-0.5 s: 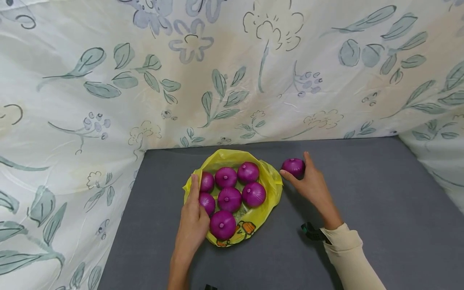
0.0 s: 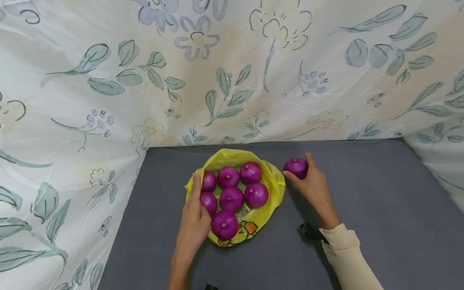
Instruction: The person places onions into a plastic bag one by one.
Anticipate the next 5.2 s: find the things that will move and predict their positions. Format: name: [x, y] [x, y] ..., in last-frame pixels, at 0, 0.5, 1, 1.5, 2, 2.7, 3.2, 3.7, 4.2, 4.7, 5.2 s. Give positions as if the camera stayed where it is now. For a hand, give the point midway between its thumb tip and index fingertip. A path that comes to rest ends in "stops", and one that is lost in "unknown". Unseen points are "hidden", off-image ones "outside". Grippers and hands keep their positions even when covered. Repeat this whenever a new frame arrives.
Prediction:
purple onion: [296, 168] [297, 168] [296, 163] [294, 157] [293, 155] [276, 169] [263, 185] [255, 197] [249, 209] [245, 213] [245, 215]
right hand: [300, 163] [300, 166] [298, 161] [295, 156] [294, 155] [277, 172] [263, 187] [255, 200] [248, 210] [245, 216] [243, 218]

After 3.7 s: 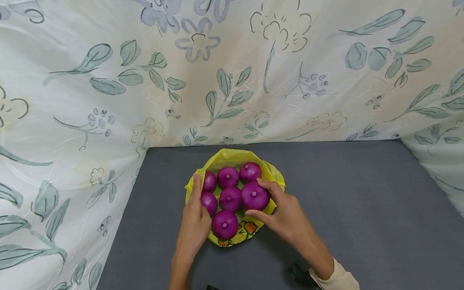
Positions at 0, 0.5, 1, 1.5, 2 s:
purple onion: [255, 196] [249, 208] [245, 212] [245, 213] [244, 218]
right hand: [254, 200] [248, 210] [245, 215] [243, 217] [243, 221]

